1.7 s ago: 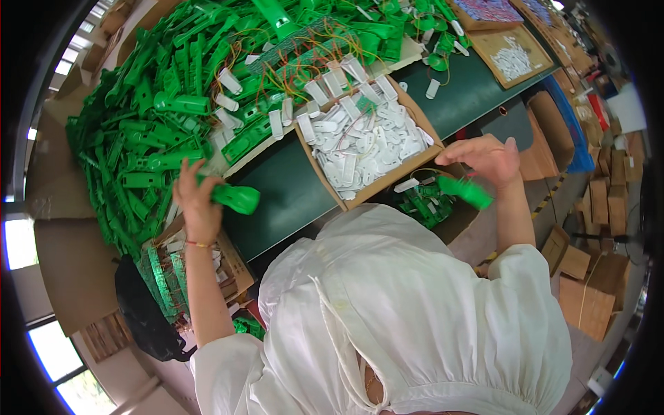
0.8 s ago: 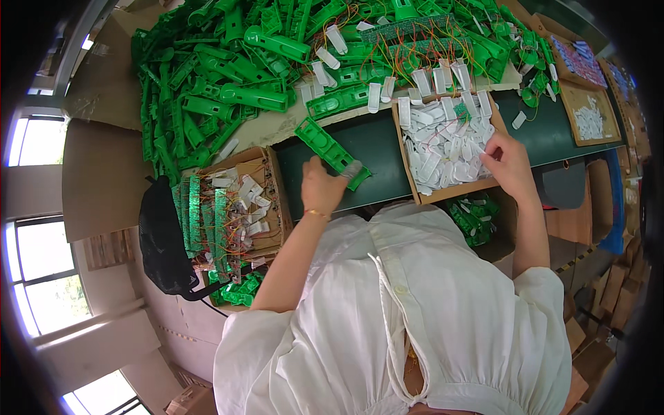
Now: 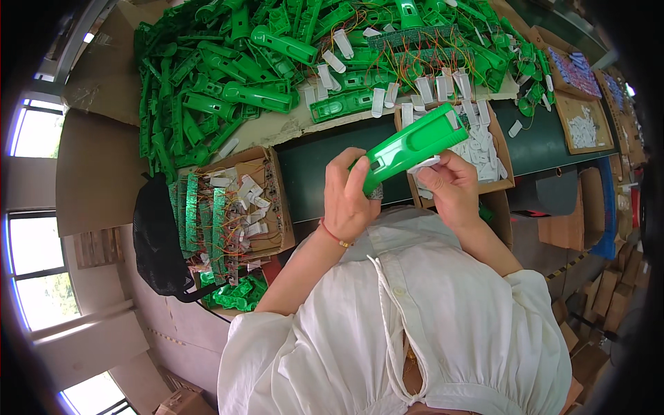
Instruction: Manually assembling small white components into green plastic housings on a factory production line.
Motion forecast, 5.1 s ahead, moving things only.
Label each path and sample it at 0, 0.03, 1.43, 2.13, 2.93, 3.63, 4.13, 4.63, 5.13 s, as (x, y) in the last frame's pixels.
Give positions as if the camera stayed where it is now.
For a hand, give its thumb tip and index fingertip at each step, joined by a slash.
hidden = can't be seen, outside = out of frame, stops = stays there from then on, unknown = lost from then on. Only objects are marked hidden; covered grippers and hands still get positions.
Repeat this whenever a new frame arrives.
green plastic flashlight housing: (412, 147) (412, 147) (390, 146) (344, 124) (347, 129) (355, 126) (355, 132) (364, 137) (375, 145)
white plastic switch slider: (424, 164) (424, 163) (392, 180) (335, 157) (330, 145) (342, 158) (344, 160) (344, 153) (350, 172)
small circuit board with wires: (463, 119) (463, 119) (463, 119) (447, 124) (386, 165) (355, 166) (357, 167) (367, 176) (371, 193)
left hand: (370, 177)/(361, 155) (371, 178)/(361, 154) (405, 204)/(385, 140) (374, 161)/(365, 139) (310, 123)/(353, 125) (319, 147)/(356, 118) (334, 151)/(358, 122) (359, 178)/(369, 139) (373, 189)/(376, 144)
right hand: (422, 173)/(421, 157) (422, 174)/(421, 157) (396, 180)/(401, 180) (451, 130)/(455, 126) (398, 173)/(391, 148) (380, 178)/(371, 155) (376, 178)/(370, 159) (386, 174)/(385, 144) (374, 195)/(372, 170)

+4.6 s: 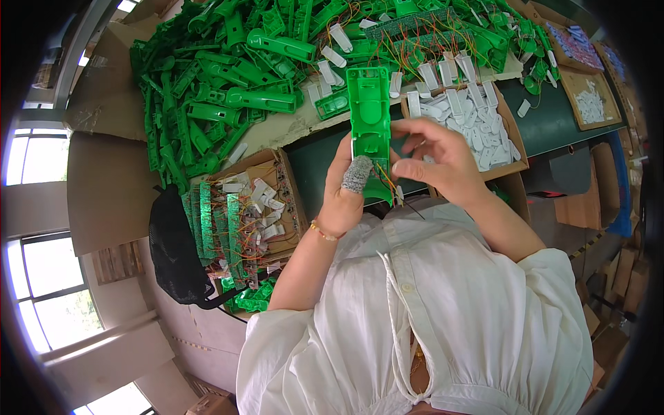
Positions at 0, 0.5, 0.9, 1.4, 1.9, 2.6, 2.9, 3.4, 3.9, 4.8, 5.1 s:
green plastic flashlight housing: (370, 130) (383, 137) (391, 135) (388, 127) (406, 124) (418, 127) (455, 138) (489, 142) (528, 152) hidden hidden
green plastic flashlight housing: (261, 100) (261, 100) (261, 100) (261, 100) (261, 100) (261, 100) (259, 101) (258, 100) (264, 93) (311, 113) (317, 112)
white plastic switch slider: (352, 148) (360, 167) (369, 171) (369, 156) (379, 146) (432, 152) hidden hidden hidden hidden hidden
small circuit board with wires: (378, 169) (386, 186) (391, 186) (393, 171) (398, 161) hidden hidden hidden hidden hidden hidden
left hand: (369, 172)/(377, 131) (385, 182)/(383, 136) (386, 185)/(383, 141) (387, 174)/(380, 132) (372, 155)/(390, 127) (338, 138)/(303, 112) (248, 101)/(231, 108) (259, 96)/(253, 100) (269, 88)/(254, 92) (286, 119)/(280, 99) (279, 119)/(285, 87)
right hand: (396, 165)/(393, 135) (387, 189)/(383, 163) (397, 180)/(388, 147) (397, 163)/(389, 151) (404, 160)/(395, 148) (442, 112)/(391, 114) (485, 118)/(420, 126) (521, 125)/(459, 124) (554, 140)/(511, 138) (495, 152)/(486, 139) (481, 142)/(476, 139)

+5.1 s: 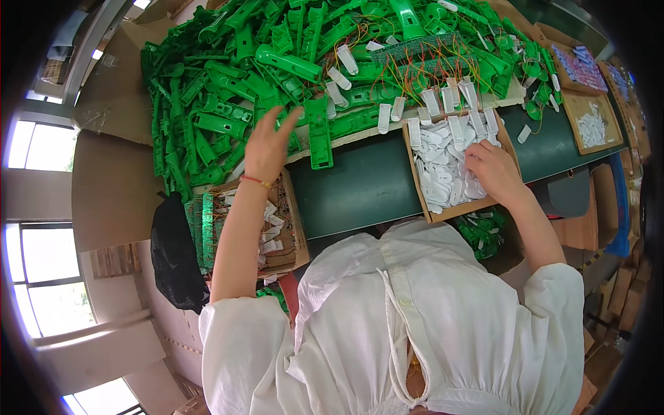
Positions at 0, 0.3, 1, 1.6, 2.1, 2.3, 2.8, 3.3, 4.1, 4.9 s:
green plastic flashlight housing: (319, 133) (326, 137) (262, 154) (255, 184) (282, 179) (309, 156) (347, 150) (362, 172) (388, 158) (301, 120)
white plastic switch slider: hidden hidden hidden (395, 192) (395, 200) (383, 206) (380, 199) (403, 166) (384, 190) (303, 156)
left hand: (281, 138)/(289, 107) (314, 125)/(332, 113) (229, 145)/(269, 106) (225, 169)/(266, 145) (252, 164)/(301, 143) (283, 151)/(321, 125) (340, 161)/(358, 148) (374, 179)/(369, 153) (386, 197)/(383, 160) (349, 152)/(330, 126)
right hand: (477, 168)/(473, 165) (475, 173)/(472, 165) (444, 169)/(445, 163) (403, 196)/(405, 188) (401, 203)/(406, 197) (389, 212)/(388, 202) (382, 207)/(387, 199) (410, 171)/(411, 170) (396, 180)/(400, 193) (434, 87)/(432, 77)

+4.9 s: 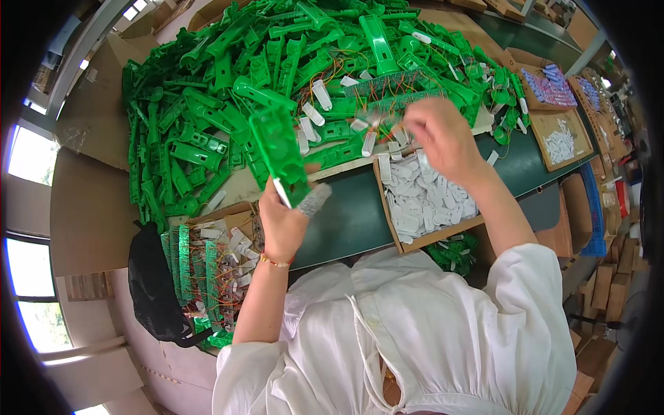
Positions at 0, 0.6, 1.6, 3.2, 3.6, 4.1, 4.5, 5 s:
green plastic flashlight housing: (280, 156) (334, 147) (305, 183) (339, 175) (347, 182) (347, 186) (334, 185) (327, 190)
white plastic switch slider: (281, 192) (327, 189) (297, 212) (320, 208) (328, 214) (328, 215) (319, 209) (315, 209)
small circuit board with wires: hidden (355, 186) (310, 222) (339, 219) (345, 225) (347, 225) (333, 219) (330, 218)
strip of wired circuit boards: (399, 105) (390, 180) (352, 215) (439, 164) stops
left hand: (326, 189)/(308, 162) (352, 183)/(326, 164) (269, 205)/(306, 172) (333, 222)/(326, 178) (344, 233)/(338, 184) (338, 231)/(336, 186) (312, 219)/(336, 185) (316, 215)/(342, 198)
right hand: (410, 123)/(409, 115) (394, 190)/(388, 174) (356, 223)/(348, 206) (354, 221)/(342, 188) (359, 227)/(346, 199) (355, 225)/(345, 196) (351, 217)/(342, 190) (346, 211)/(335, 197)

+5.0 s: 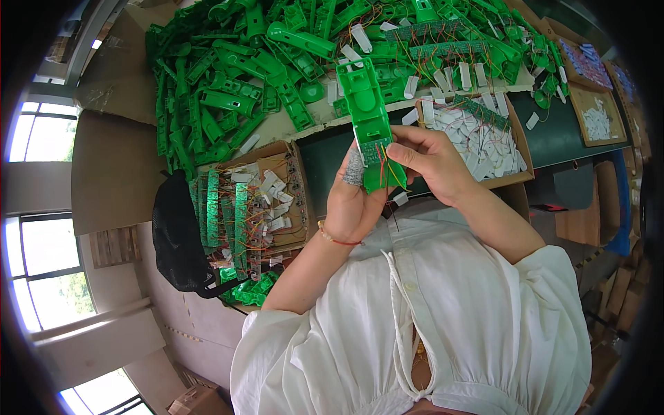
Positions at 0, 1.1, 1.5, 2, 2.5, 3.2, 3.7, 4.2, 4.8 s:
green plastic flashlight housing: (370, 124) (371, 115) (390, 128) (387, 127) (386, 127) (374, 132) (378, 131) (344, 124) (349, 120)
white plastic switch slider: (358, 143) (384, 137) hidden hidden hidden (387, 147) (383, 155) (392, 134) hidden
small circuit board with wires: (373, 154) hidden hidden hidden hidden hidden hidden hidden (360, 139)
left hand: (359, 148)/(386, 135) (388, 159)/(350, 115) (380, 150)/(371, 123) (371, 140)/(375, 124) (369, 143)/(373, 126) (366, 131)/(381, 128) (366, 130)/(379, 129) (332, 94)/(353, 107) (332, 94)/(360, 100)
right hand: (390, 145)/(378, 133) (392, 142)/(379, 128) (406, 113)/(389, 116) (409, 111)/(392, 118) (412, 111)/(391, 117) (389, 134)/(388, 134) (383, 149)/(395, 150) (393, 129)/(400, 131) (369, 149)/(360, 128)

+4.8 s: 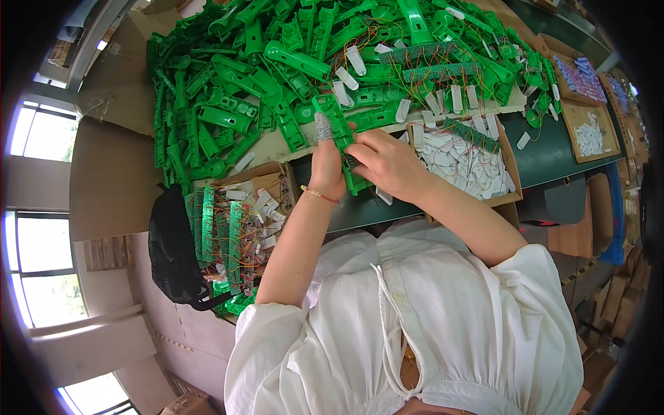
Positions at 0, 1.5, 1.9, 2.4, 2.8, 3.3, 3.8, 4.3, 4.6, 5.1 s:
green plastic flashlight housing: (340, 143) (312, 139) (203, 199) (202, 326) hidden hidden hidden hidden hidden hidden
green plastic flashlight housing: (287, 124) (287, 124) (287, 124) (287, 124) (287, 124) (287, 124) (280, 122) (296, 140) (277, 109) (316, 128)
white plastic switch slider: hidden hidden (382, 161) (382, 161) (382, 161) (382, 161) (378, 158) (372, 147) (381, 171) (391, 163)
small circuit board with wires: (351, 162) (350, 147) hidden hidden hidden (380, 181) (372, 183) stops
left hand: (325, 117)/(351, 123) (306, 125)/(329, 116) (205, 189)/(206, 170) (194, 319)/(206, 320) (222, 310)/(221, 320) (228, 171)/(216, 136) (262, 112)/(268, 107) (260, 151)/(267, 125) (261, 138)/(261, 118) (293, 143)/(345, 134)
right hand: (359, 172)/(350, 152) (364, 147)/(367, 137) (386, 129)/(385, 122) (387, 150)/(385, 143) (387, 155)/(386, 149) (384, 189)/(389, 177) (390, 160)/(389, 159) (379, 151)/(374, 145) (386, 171)/(382, 158) (395, 163)/(393, 140)

